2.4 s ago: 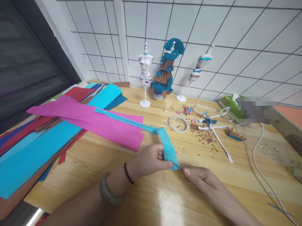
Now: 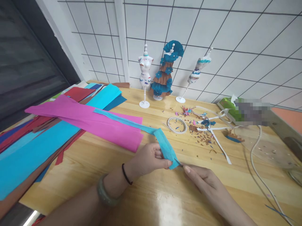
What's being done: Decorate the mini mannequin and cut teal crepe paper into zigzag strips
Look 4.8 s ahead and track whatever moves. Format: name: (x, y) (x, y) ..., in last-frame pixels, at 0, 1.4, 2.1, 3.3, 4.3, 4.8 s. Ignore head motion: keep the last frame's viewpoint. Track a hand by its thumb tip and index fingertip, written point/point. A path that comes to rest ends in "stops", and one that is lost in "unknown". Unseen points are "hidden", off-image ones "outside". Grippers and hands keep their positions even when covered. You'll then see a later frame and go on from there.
teal crepe paper strip: (158, 134) (161, 132) (160, 133) (156, 134) (166, 131) (164, 134)
black and yellow thread snips: (182, 165) (181, 166) (182, 164) (185, 161) (185, 165) (192, 168)
left hand: (177, 166)/(174, 159) (177, 161)/(176, 156) (178, 163)/(175, 158) (180, 164)/(179, 164) (178, 163)/(177, 156) (177, 174)/(183, 161)
right hand: (182, 169)/(194, 188) (183, 169)/(195, 189) (184, 167)/(194, 188) (186, 164)/(196, 185) (187, 163)/(175, 162) (181, 168)/(180, 176)

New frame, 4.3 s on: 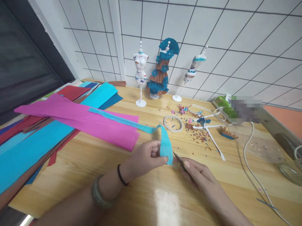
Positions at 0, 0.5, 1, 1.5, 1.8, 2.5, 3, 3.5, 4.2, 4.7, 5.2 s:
teal crepe paper strip: (162, 129) (160, 133) (160, 132) (163, 131) (163, 131) (164, 132) (164, 131) (164, 132) (161, 133) (160, 133) (156, 133)
black and yellow thread snips: (181, 163) (187, 166) (186, 164) (182, 167) (177, 169) (175, 168) (175, 168) (175, 168) (174, 168) (176, 167) (176, 167)
left hand: (173, 160)/(173, 154) (172, 172)/(178, 159) (175, 161)/(174, 158) (173, 164)/(172, 157) (173, 164)/(171, 156) (173, 168)/(172, 163) (173, 169)/(173, 164) (175, 169)/(173, 164) (171, 164)/(170, 160) stops
right hand: (182, 161)/(171, 160) (176, 165)/(175, 174) (175, 165)/(174, 173) (180, 163)/(169, 162) (176, 166)/(169, 174) (175, 166)/(177, 181) (175, 165)/(176, 181) (175, 165)/(174, 179) stops

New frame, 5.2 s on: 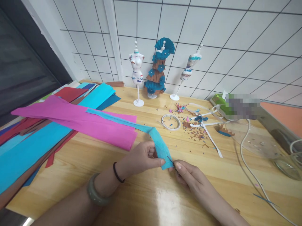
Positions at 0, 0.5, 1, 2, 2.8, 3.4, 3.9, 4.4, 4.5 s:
black and yellow thread snips: (174, 164) (176, 161) (177, 161) (179, 159) (180, 164) (177, 175) (173, 170) stops
left hand: (169, 164)/(167, 158) (169, 165)/(169, 157) (169, 165)/(170, 156) (171, 165)/(172, 156) (168, 154)/(166, 159) (171, 168)/(166, 158) stops
right hand: (174, 163)/(172, 177) (178, 160)/(183, 177) (178, 159)/(184, 177) (181, 158)/(186, 177) (170, 167)/(167, 167) (173, 164)/(170, 177) (171, 166)/(173, 181) (171, 167)/(176, 182) (171, 167)/(176, 183)

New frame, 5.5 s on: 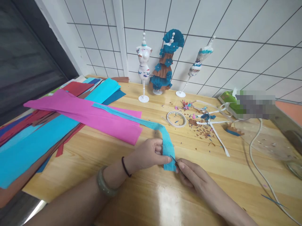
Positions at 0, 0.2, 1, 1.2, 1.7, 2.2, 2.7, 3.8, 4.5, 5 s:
black and yellow thread snips: (177, 164) (177, 164) (179, 162) (179, 161) (180, 159) (181, 159) (182, 158) (187, 163) (182, 171) (181, 171)
left hand: (177, 163)/(171, 156) (177, 162)/(171, 156) (178, 160)/(172, 157) (179, 160)/(173, 157) (177, 161)/(174, 158) (179, 159)/(176, 166) (179, 159)/(178, 165) (175, 152)/(173, 157) (177, 162)/(171, 157) (175, 163)/(173, 159)
right hand: (177, 163)/(180, 178) (177, 162)/(180, 177) (178, 159)/(182, 175) (178, 159)/(184, 176) (180, 157)/(184, 176) (181, 155)/(187, 175) (182, 156)/(186, 173) (174, 164)/(177, 171) (181, 160)/(179, 180) (178, 162)/(179, 182)

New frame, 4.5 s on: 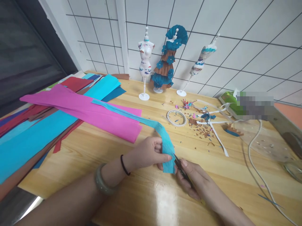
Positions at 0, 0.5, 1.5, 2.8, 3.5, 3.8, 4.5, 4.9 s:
black and yellow thread snips: (182, 170) (180, 170) (177, 166) (179, 168) (180, 165) (180, 163) (180, 160) (187, 161)
left hand: (177, 161)/(171, 156) (174, 162)/(173, 158) (174, 163)/(173, 158) (174, 162)/(172, 157) (175, 164)/(174, 155) (176, 164)/(173, 150) (176, 162)/(172, 150) (176, 159)/(175, 152)
right hand: (180, 159)/(178, 179) (177, 161)/(178, 181) (177, 161)/(179, 182) (176, 160)/(182, 182) (178, 157)/(181, 177) (179, 156)/(180, 175) (180, 155)/(182, 174) (175, 162)/(175, 168)

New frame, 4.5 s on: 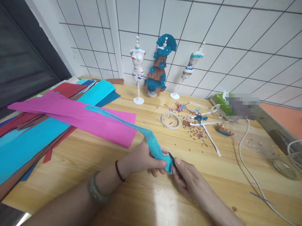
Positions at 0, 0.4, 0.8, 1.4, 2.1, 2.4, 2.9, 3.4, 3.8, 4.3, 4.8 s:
black and yellow thread snips: (174, 163) (181, 164) (179, 169) (175, 173) (173, 172) (172, 171) (171, 170) (171, 169) (172, 168) (173, 167) (174, 163)
left hand: (170, 165)/(167, 153) (170, 162)/(169, 155) (169, 157)/(165, 159) (170, 164)/(165, 156) (170, 165)/(164, 157) (169, 164)/(165, 156) (168, 164)/(163, 157) (169, 164)/(162, 157) (169, 163)/(163, 156) (169, 163)/(165, 156) (167, 163)/(166, 147)
right hand: (174, 158)/(177, 177) (169, 166)/(170, 171) (165, 172)/(167, 179) (173, 164)/(176, 188) (171, 165)/(178, 189) (170, 165)/(179, 189) (170, 165)/(177, 188) (170, 164)/(178, 187) (170, 163)/(177, 186) (172, 163)/(174, 183) (172, 162)/(179, 181)

